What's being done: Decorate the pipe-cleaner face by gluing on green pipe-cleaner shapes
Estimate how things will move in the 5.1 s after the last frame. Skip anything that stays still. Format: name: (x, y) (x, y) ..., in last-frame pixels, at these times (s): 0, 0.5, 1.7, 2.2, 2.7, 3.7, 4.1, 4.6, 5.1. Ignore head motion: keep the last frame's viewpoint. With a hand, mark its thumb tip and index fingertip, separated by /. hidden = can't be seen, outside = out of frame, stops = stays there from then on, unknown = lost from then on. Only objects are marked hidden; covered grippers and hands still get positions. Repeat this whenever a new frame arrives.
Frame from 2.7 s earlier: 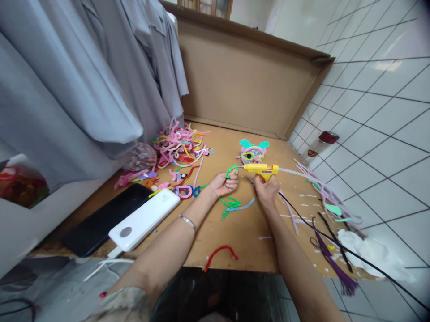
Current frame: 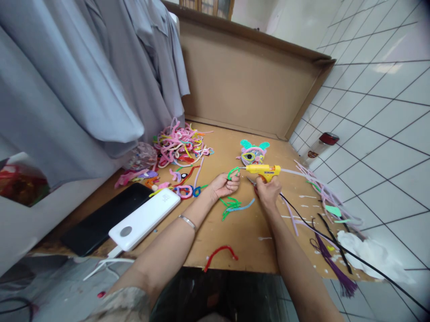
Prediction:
yellow hot glue gun: (264, 171) (264, 171) (264, 171) (264, 171) (264, 171) (282, 169) (286, 173) (290, 177) (304, 187)
green pipe-cleaner loop: (232, 172) (232, 172) (232, 171) (232, 172) (232, 172) (231, 172) (232, 173) (234, 174) (241, 178)
right hand: (259, 176)/(263, 179) (259, 176)/(263, 178) (260, 177)/(263, 179) (260, 177)/(264, 180) (260, 177)/(263, 179) (272, 174)/(283, 175) (283, 182)/(287, 178) (291, 187)/(297, 181) (282, 178)/(282, 174)

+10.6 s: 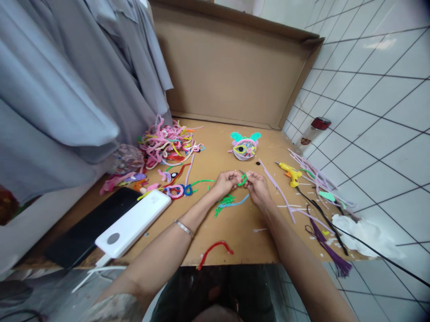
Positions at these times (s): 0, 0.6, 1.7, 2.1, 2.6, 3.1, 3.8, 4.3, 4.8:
green pipe-cleaner loop: (243, 180) (239, 185) (238, 182) (241, 175) (240, 175) (241, 178) (240, 176) (236, 168) (236, 170)
left hand: (244, 179)/(240, 181) (244, 178)/(241, 177) (238, 176)/(237, 177) (238, 171)/(235, 173) (238, 171)/(237, 170) (238, 176)/(238, 181) (234, 174)/(233, 180) (230, 169)/(230, 175) (230, 170)/(230, 175)
right hand: (244, 173)/(247, 177) (240, 178)/(242, 181) (242, 173)/(243, 175) (235, 176)/(238, 176) (240, 173)/(241, 178) (240, 173)/(242, 179) (246, 173)/(247, 171) (239, 168)/(240, 167) (238, 170)/(239, 169)

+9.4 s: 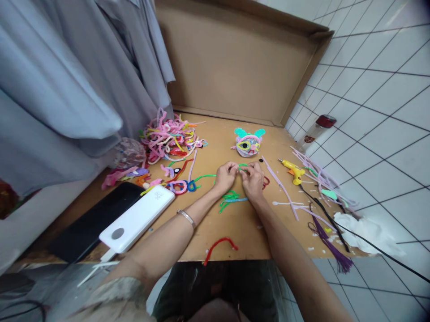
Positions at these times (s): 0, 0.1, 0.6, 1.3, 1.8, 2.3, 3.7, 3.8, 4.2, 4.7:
right hand: (242, 170)/(239, 170) (242, 170)/(239, 171) (246, 166)/(243, 164) (247, 169)/(243, 168) (246, 169)/(242, 168) (246, 167)/(246, 162) (243, 168)/(244, 164) stops

